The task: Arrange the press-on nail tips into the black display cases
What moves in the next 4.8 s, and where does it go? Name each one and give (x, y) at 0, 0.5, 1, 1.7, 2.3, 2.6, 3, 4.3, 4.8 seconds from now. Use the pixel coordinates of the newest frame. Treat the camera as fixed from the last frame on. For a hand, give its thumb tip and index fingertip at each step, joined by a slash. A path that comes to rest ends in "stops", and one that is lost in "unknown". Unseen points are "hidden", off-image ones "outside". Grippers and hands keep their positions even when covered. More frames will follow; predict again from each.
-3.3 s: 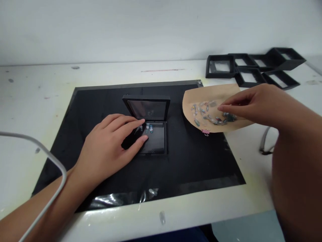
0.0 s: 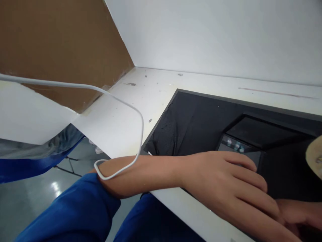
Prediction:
white glitter nail tip: hidden hidden (258, 173) (253, 163) (250, 162) (250, 159) (249, 151) stops
left hand: (268, 226)/(257, 226) (277, 198)/(255, 194) (251, 156)/(254, 118) (237, 147)/(226, 144) (229, 147)/(226, 142) (230, 150)/(226, 141) (238, 147)/(222, 147) (231, 149)/(207, 149) (232, 153)/(206, 152)

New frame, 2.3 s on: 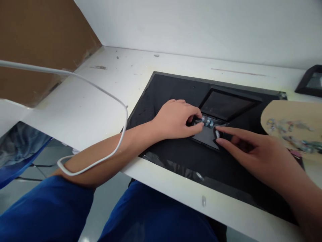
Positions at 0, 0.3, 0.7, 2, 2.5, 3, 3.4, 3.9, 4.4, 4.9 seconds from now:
white glitter nail tip: (217, 134) (217, 131) (216, 126) stops
small blue-grey nail tip: hidden hidden hidden hidden outside outside outside outside (276, 142) (215, 139)
left hand: (201, 124)/(199, 120) (202, 127)/(199, 120) (207, 122)/(195, 125) (201, 124)/(181, 127) (203, 127)/(180, 130) (203, 129)/(182, 131) (203, 129)/(183, 132) (204, 128)/(184, 131) (208, 132)/(201, 134) (211, 138)/(183, 140)
right hand: (218, 140)/(216, 129) (217, 136)/(214, 128) (226, 133)/(216, 119) (297, 139)/(310, 149) outside outside outside outside (299, 137)/(302, 146) (224, 138)/(223, 144)

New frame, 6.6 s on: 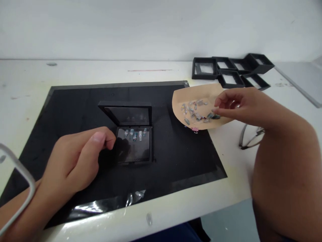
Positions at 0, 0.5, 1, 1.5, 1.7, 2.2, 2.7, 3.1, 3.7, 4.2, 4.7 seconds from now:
teal nail tip with yellow spot: hidden hidden (215, 114) (143, 161) (139, 168) (142, 168) (149, 164) (163, 151) (164, 165) (162, 164) (148, 186)
pale translucent nail tip: hidden hidden (221, 108) (159, 150) (139, 164) (142, 165) (144, 178) hidden hidden hidden (99, 139)
left hand: (100, 133)/(107, 149) (97, 126)/(112, 144) (111, 143)/(119, 156) (143, 171)/(145, 154) (144, 173)/(145, 159) (143, 173)/(146, 162) (141, 176)/(142, 177) (122, 167)/(123, 170) (92, 133)/(91, 135) (96, 135)/(103, 133) (155, 206)/(142, 157)
right hand: (214, 110)/(217, 109) (209, 115)/(212, 115) (216, 116)/(215, 118) (140, 162)/(152, 159) (136, 175)/(147, 168) (138, 174)/(150, 166) (145, 156)/(151, 162) (156, 146)/(167, 148) (158, 163)/(171, 161) (152, 155)/(168, 164) (141, 182)/(154, 184)

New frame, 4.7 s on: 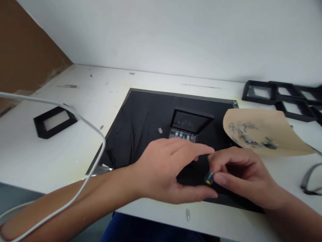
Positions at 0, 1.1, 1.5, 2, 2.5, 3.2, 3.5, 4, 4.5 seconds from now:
teal nail tip with yellow spot: (209, 178) (219, 182) (218, 187) (214, 180) (217, 189) hidden hidden hidden (178, 141)
left hand: (221, 195)/(210, 153) (201, 175)/(205, 181) (199, 177)/(208, 181) (208, 169)/(207, 171) (206, 184)/(205, 184) (176, 149)/(175, 147) (171, 152)/(174, 150) (179, 146)/(174, 142) (179, 143)/(176, 136)
right hand: (207, 172)/(212, 180) (219, 187)/(225, 191) (216, 197)/(221, 194) (212, 190)/(218, 185) (205, 179)/(207, 180) (208, 161)/(209, 160) (210, 159)/(209, 159) (273, 123)/(273, 122) (266, 139)/(259, 132)

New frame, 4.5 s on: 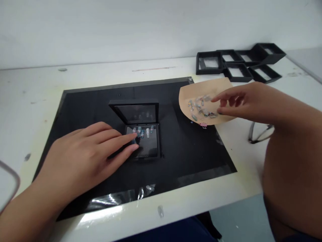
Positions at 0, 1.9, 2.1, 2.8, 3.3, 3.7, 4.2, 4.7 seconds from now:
left hand: (132, 144)/(133, 136) (135, 154)/(136, 146) (137, 155)/(138, 150) (150, 157)/(145, 153) (152, 159)/(148, 155) (153, 158)/(147, 155) (153, 164)/(150, 160) (151, 164)/(148, 159)
right hand: (219, 109)/(214, 104) (201, 107)/(209, 107) (203, 98)/(212, 101) (203, 90)/(199, 80) (191, 93)/(187, 90) (200, 110)/(198, 108) (205, 96)/(202, 93) (208, 86)/(207, 81)

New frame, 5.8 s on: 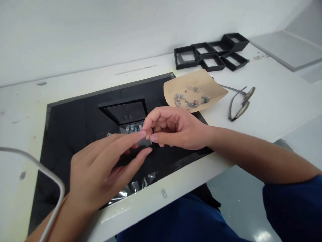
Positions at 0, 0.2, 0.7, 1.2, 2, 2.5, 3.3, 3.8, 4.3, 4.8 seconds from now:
black hinged display case: (130, 124) (130, 124) (130, 124) (130, 124) (130, 124) (130, 124) (134, 129) (146, 133) (150, 136) (151, 136)
slim silvery nail tip: (150, 140) (150, 144) (149, 147) (151, 152) (151, 165) (145, 157) (149, 146) (152, 147) stops
left hand: (142, 147)/(143, 135) (141, 147)/(144, 140) (147, 149)/(148, 143) (144, 155)/(146, 149) (150, 172)/(156, 170) (139, 166)/(149, 159) (118, 124)/(109, 101) (125, 132)/(126, 128) (131, 133)/(132, 128) (134, 132)/(135, 123)
right hand: (150, 141)/(148, 133) (150, 145)/(147, 136) (148, 147)/(146, 140) (151, 158)/(149, 147) (149, 165)/(149, 164) (151, 170)/(140, 161) (151, 150)/(146, 145) (155, 146)/(155, 145) (154, 148)/(157, 149) (153, 148)/(165, 148)

